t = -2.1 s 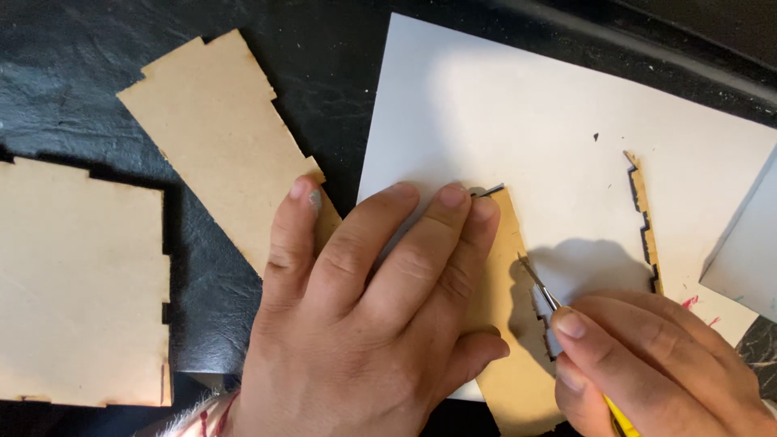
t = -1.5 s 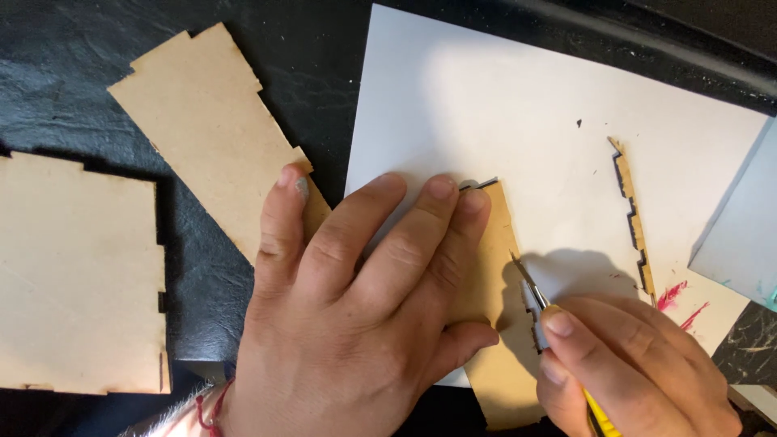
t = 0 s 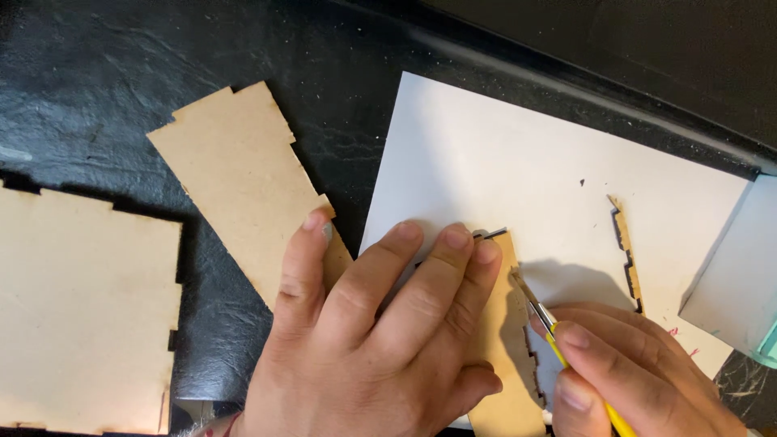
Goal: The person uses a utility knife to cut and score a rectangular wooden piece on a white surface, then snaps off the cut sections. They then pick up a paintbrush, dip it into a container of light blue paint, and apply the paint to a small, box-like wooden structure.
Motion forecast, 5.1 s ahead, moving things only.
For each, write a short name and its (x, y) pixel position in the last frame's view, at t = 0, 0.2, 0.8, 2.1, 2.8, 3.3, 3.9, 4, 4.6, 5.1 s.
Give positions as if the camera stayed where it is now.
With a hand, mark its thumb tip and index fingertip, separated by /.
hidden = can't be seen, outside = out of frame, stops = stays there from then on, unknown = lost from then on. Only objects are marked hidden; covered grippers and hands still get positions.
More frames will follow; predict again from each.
yellow utility knife: (583, 379) (581, 378) (583, 381) (589, 417) (584, 436) (563, 424) outside outside outside outside
long notched wooden panel: (503, 358) (501, 358) (500, 364) (503, 370) (503, 370) (507, 361) outside outside outside outside
left hand: (509, 367)/(490, 246) (507, 365)/(489, 246) (509, 363)/(490, 249) (514, 369)/(488, 251) (515, 369)/(492, 257) (520, 368)/(492, 255) outside/(561, 312) outside/(584, 342) outside outside
right hand: (577, 370)/(571, 324) (577, 370)/(572, 326) (577, 371)/(572, 321) (553, 356)/(554, 332) (549, 378)/(555, 352) (539, 382)/(551, 362) (596, 392)/(653, 368) (595, 402)/(659, 366) outside outside

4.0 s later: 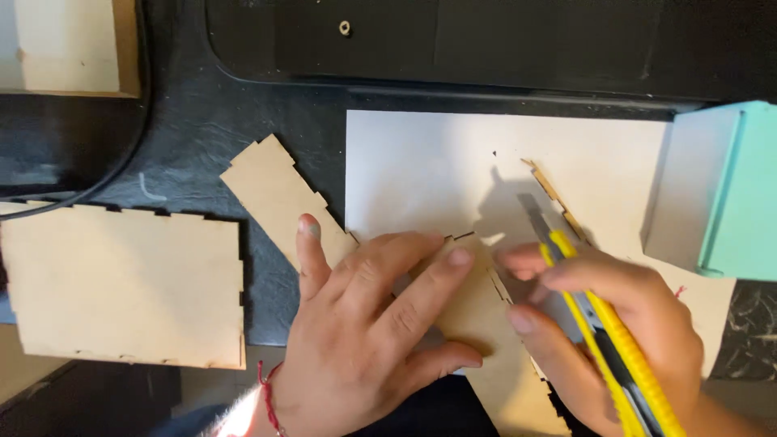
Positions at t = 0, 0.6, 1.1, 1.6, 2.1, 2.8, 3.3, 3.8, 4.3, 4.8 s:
yellow utility knife: (605, 340) outside outside (581, 362) outside outside outside outside outside outside
long notched wooden panel: (488, 346) outside outside outside outside outside outside outside outside outside
left hand: (481, 356)/(460, 250) outside/(486, 359) outside outside outside outside outside outside outside outside
right hand: (520, 313)/(552, 273) outside/(595, 424) outside (554, 334)/(565, 328) outside outside outside outside outside outside

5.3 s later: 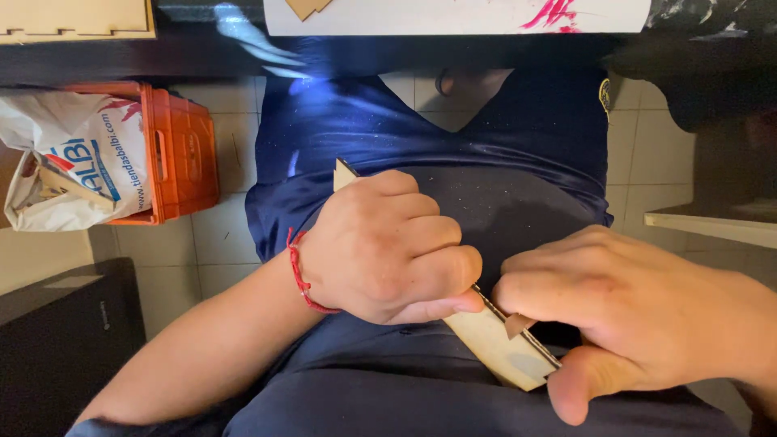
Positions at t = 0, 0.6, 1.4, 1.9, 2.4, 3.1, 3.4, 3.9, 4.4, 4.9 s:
yellow utility knife: (522, 323) (518, 341) (545, 360) (570, 145) outside (613, 246) (633, 230) (572, 252) (571, 258) (566, 267)
long notched wooden panel: (452, 297) (447, 299) (444, 299) (442, 298) (426, 274) (386, 115) (450, 116) (496, 174) (498, 181) (501, 184)
left hand: (477, 309)/(459, 262) (471, 315)/(458, 267) (466, 313)/(453, 267) (459, 308)/(454, 265) (455, 269)/(433, 239) (387, 199)/(413, 136) (471, 165)/(516, 171) (511, 223)/(536, 256) (511, 231)/(534, 258) (516, 236)/(531, 267)
right hand: (563, 408)/(527, 332) (547, 399)/(552, 331) (554, 404)/(570, 342) (568, 29)/(590, 39) outside (524, 240)/(529, 242) (614, 393)/(569, 187) (566, 422)/(534, 220) (568, 429)/(521, 220) (548, 414)/(534, 221)

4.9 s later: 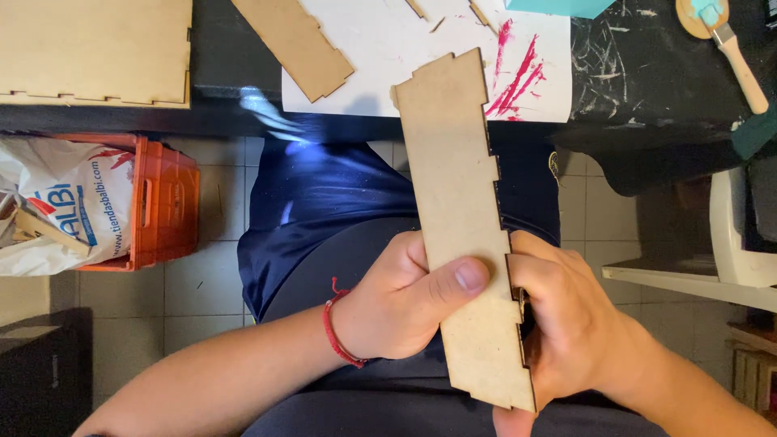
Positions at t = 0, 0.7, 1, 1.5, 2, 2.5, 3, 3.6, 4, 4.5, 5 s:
yellow utility knife: (522, 300) (524, 296) (518, 301) (532, 299) (561, 265) (604, 302) (691, 244) (752, 231) outside outside (775, 293)
long notched wooden panel: (469, 233) (469, 238) (467, 242) (470, 240) (471, 258) (508, 288) (567, 332) (591, 332) (573, 332) (598, 301) (563, 323)
left hand: (481, 271)/(494, 297) (483, 272)/(493, 302) (483, 272)/(485, 303) (483, 273)/(489, 298) (490, 306)/(495, 316) (538, 354)/(532, 335) (585, 245)/(564, 266) (619, 250)/(565, 291) (593, 260)/(561, 284) (642, 267)/(640, 253) (603, 346)/(591, 320)
right hand: (516, 427)/(496, 263) (504, 422)/(498, 265) (497, 416)/(494, 267) (499, 413)/(508, 278) (583, 283)/(522, 256) (552, 318)/(560, 317) (709, 427)/(628, 219) (648, 425)/(605, 185) (647, 417)/(591, 217) outside/(745, 146) outside/(647, 241)

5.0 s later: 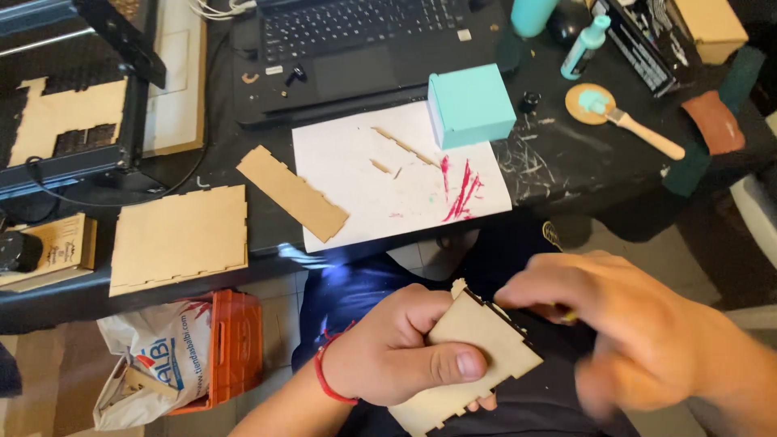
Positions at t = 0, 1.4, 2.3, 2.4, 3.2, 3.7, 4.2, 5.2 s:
yellow utility knife: (566, 314) hidden (562, 316) (567, 312) (505, 369) (535, 385) (553, 281) (514, 281)
long notched wooden panel: (467, 362) (466, 371) (454, 305) (451, 304) (446, 342) (444, 334) (419, 316) (402, 286)
left hand: (477, 369)/(500, 359) (474, 385)/(498, 372) (493, 333)/(433, 307) (491, 341)/(411, 304) (485, 404)/(416, 323) (481, 395)/(411, 316) (451, 354)/(382, 304) (388, 291)/(333, 287)
right hand: (593, 379)/(512, 297) (533, 414)/(518, 341) (508, 335)/(512, 317) (514, 339)/(519, 316) (534, 410)/(511, 368) (535, 411)/(539, 366) (527, 282)/(529, 283) (468, 288)/(477, 292)

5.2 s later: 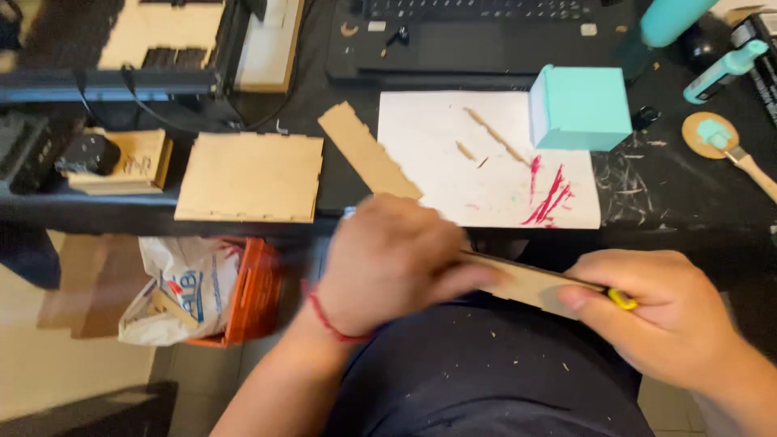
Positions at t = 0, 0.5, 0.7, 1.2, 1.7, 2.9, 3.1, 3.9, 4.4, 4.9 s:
yellow utility knife: (620, 299) (593, 305) (571, 320) (678, 305) (526, 327) (608, 290) (601, 295) (606, 265) (610, 241) (540, 217)
long notched wooden panel: (498, 274) (474, 238) (510, 272) (551, 297) (311, 239) (520, 156) (490, 203) (522, 356) (509, 374) (450, 350)
left hand: (497, 275)/(431, 257) (462, 257)/(456, 274) (491, 268)/(461, 292) (529, 305)/(495, 316) (294, 231)/(304, 247) (513, 214)/(537, 213) (529, 223)/(571, 209) (557, 379)/(544, 380) (543, 400)/(523, 394) (471, 361)/(470, 361)
right hand: (565, 294)/(567, 300) (548, 302)/(542, 302) (544, 326)/(518, 302) (599, 301)/(600, 268) (487, 343)/(483, 319) (574, 281)/(561, 299) (583, 296)/(569, 315) (653, 409)/(622, 232) (621, 259)/(612, 213) (549, 216)/(548, 198)

